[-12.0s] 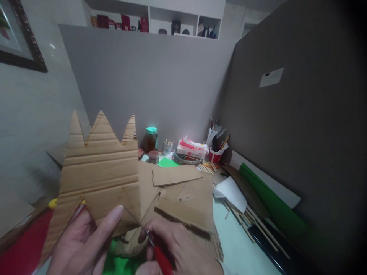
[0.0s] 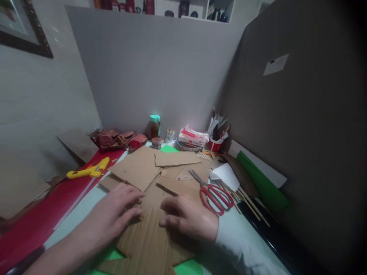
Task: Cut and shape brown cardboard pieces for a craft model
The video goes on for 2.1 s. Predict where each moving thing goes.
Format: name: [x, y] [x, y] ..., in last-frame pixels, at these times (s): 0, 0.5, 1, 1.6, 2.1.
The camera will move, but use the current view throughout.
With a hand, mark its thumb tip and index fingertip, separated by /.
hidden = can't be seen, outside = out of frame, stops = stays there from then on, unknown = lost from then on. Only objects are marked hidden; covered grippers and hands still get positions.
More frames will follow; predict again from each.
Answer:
spiky brown cardboard cutout: [148, 243] [145, 244] [143, 249] [141, 260] [141, 267]
left hand: [146, 208]/[150, 206] [145, 220]/[147, 221] [145, 223]/[148, 225] [146, 231]/[150, 231] [145, 234]/[149, 237]
right hand: [160, 227]/[162, 219] [158, 232]/[162, 224] [158, 235]/[163, 230] [159, 241]/[161, 237] [161, 247]/[162, 237]

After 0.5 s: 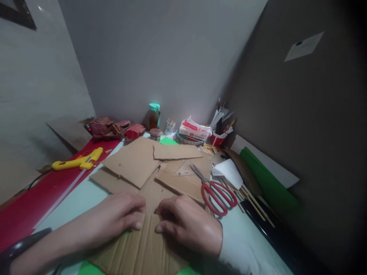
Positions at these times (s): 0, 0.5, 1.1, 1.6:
spiky brown cardboard cutout: [140, 246] [139, 252] [136, 264] [135, 271]
left hand: [141, 219]/[143, 219] [142, 222]/[144, 223] [143, 231]/[146, 230] [141, 234]/[145, 237]
right hand: [156, 233]/[160, 223] [156, 236]/[162, 230] [157, 243]/[159, 238] [159, 249]/[160, 238]

